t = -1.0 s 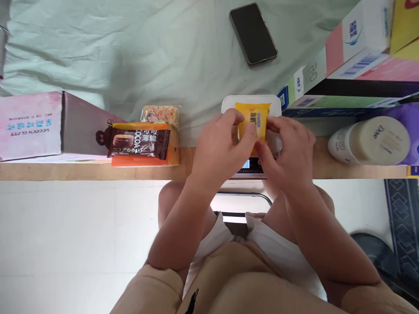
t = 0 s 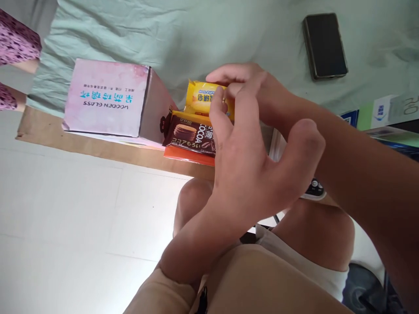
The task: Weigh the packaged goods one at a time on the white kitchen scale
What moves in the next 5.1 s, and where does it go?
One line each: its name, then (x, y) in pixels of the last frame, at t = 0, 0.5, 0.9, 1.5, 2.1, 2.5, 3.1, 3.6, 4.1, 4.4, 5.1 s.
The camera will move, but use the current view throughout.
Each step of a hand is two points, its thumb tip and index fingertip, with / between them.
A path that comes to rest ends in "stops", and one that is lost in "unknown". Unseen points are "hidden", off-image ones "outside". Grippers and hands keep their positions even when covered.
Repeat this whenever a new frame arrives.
round Dove jar: outside outside outside outside (342, 130) (343, 139) (344, 139) (347, 141) (268, 108) (269, 117) (269, 110)
left hand: (288, 115)/(274, 82) (355, 152)/(349, 147) outside/(418, 178) outside (348, 165)/(347, 112) (353, 166)/(327, 96) (358, 107)/(316, 98) unknown
right hand: (225, 94)/(206, 86) (374, 181)/(382, 167) (418, 224)/outside (404, 223)/outside (336, 166)/(377, 128) (362, 176)/(390, 132) (384, 179)/(393, 139) (306, 161)/(376, 119) (251, 134)/(273, 78) (246, 137)/(258, 89) outside

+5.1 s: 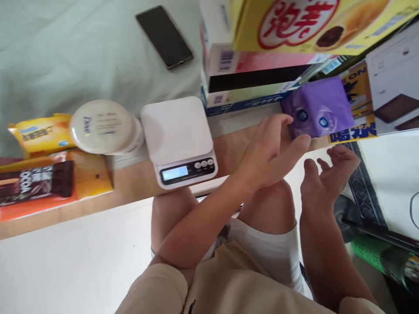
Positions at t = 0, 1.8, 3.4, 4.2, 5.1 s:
purple tissue pack: (319, 108) (192, 121) outside (53, 97) (21, 93)
right hand: (304, 161)/(328, 148) (194, 161)/(201, 129) (99, 108)/(47, 18) (60, 68)/(40, 75) unknown

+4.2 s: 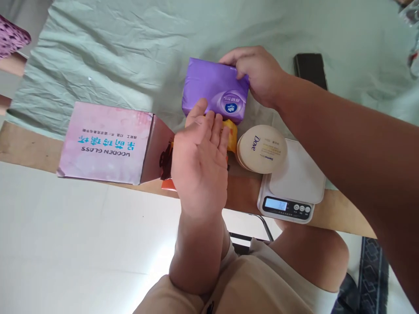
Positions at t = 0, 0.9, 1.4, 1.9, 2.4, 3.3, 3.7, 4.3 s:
yellow cream puff box: outside outside outside (359, 135) (310, 161) (303, 174) (302, 174) (307, 175)
left hand: (191, 118)/(214, 96) outside unknown

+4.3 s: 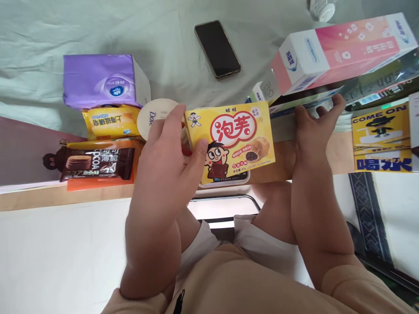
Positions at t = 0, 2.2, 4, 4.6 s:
yellow cream puff box: (231, 140) (156, 34) (176, 85) (176, 85)
pink toothpaste box: (344, 52) (344, 52) (341, 49) (264, 129)
left hand: (206, 140)/(191, 111) (49, 37)/(130, 52) (315, 124)/(305, 65) unknown
right hand: (293, 109)/(330, 96) (195, 79)/(202, 43) outside/(365, 54) (300, 177)/(310, 128)

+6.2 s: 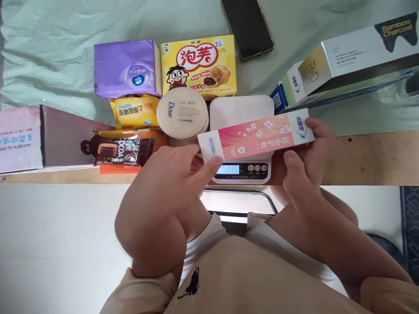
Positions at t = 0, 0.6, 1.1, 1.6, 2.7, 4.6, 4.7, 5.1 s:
pink toothpaste box: (255, 137) (208, 106) outside (157, 57) (145, 51) stops
silver and black R&O toothpaste box: (367, 52) (367, 52) (367, 52) (367, 52) (367, 52) (250, 143) stops
left hand: (219, 156)/(195, 178) (140, 127)/(153, 110) (74, 85)/(71, 58) (72, 90)/(85, 87) (327, 104)/(316, 83) unknown
right hand: (281, 158)/(304, 121) (248, 161)/(290, 126) (172, 41)/(209, 4) (198, 86)/(194, 44) outside (292, 172)/(279, 150) (288, 174)/(282, 149) (302, 168)/(302, 149)

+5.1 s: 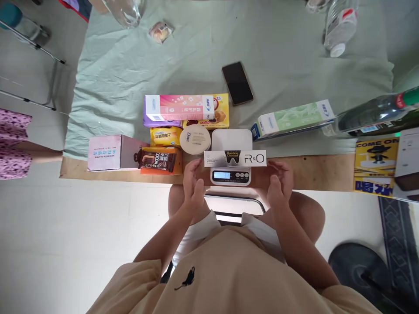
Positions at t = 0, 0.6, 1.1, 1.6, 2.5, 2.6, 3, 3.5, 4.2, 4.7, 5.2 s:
silver and black R&O toothpaste box: (235, 159) (236, 160) (183, 96) (176, 103) stops
green toothpaste box: (295, 118) (295, 118) (295, 118) (295, 118) (268, 124) (260, 129) (233, 159) (234, 159) (235, 160) (177, 80) (180, 91)
left hand: (200, 180)/(199, 163) (200, 192)/(200, 163) (135, 97)/(141, 91) (132, 136)/(132, 118) (244, 159)/(237, 124) (234, 167)/(227, 131) (203, 197)/(197, 167) (197, 190)/(192, 172) (207, 188)/(202, 169) unknown
right hand: (270, 177)/(271, 164) (255, 180)/(267, 156) unknown

